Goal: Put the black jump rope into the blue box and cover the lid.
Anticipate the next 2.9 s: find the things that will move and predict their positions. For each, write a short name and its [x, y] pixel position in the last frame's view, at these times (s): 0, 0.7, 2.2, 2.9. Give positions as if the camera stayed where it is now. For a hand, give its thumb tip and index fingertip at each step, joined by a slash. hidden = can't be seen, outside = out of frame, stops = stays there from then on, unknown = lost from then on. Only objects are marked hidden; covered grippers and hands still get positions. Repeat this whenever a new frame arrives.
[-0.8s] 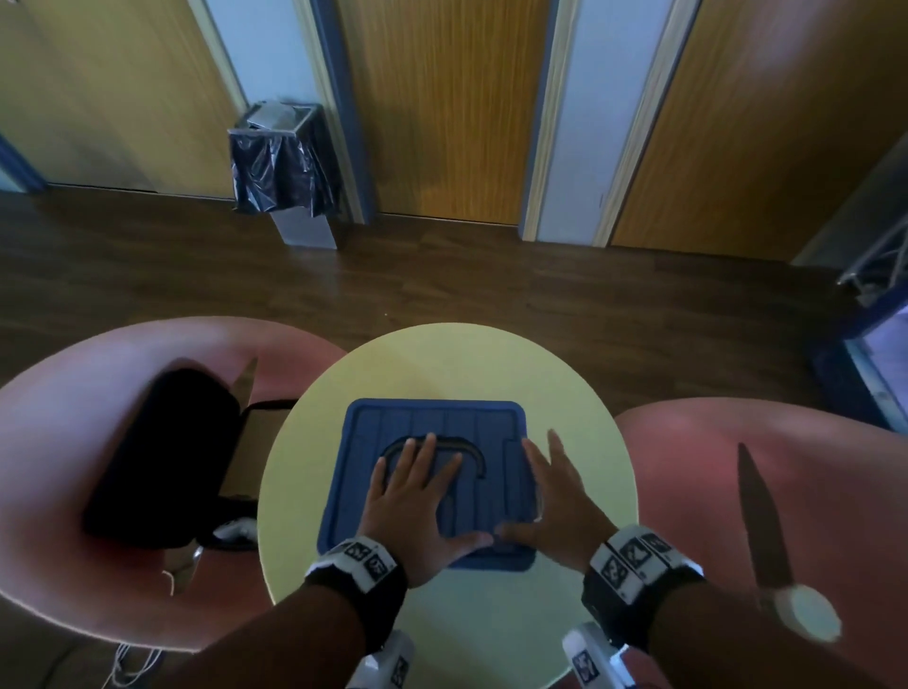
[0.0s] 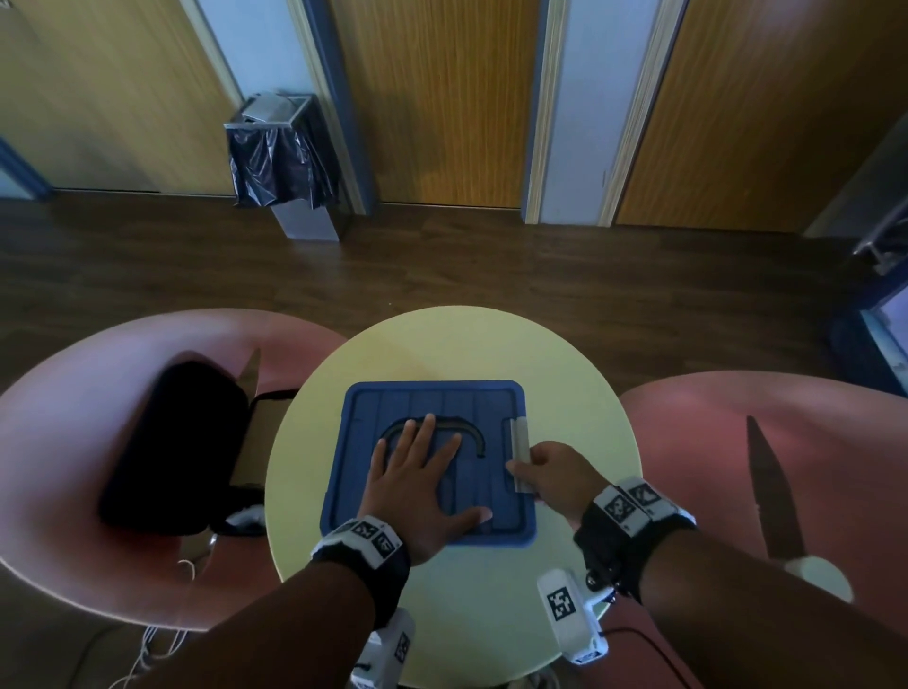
blue box with lid and black handle: [431, 460] [429, 460] [440, 427] [435, 410]
left hand: [488, 507]/[455, 430] [423, 462]/[411, 423] [428, 450]/[383, 401] [437, 475]/[404, 393]
right hand: [506, 460]/[524, 476] [444, 476]/[453, 420] [453, 442]/[453, 395] [473, 463]/[495, 439]

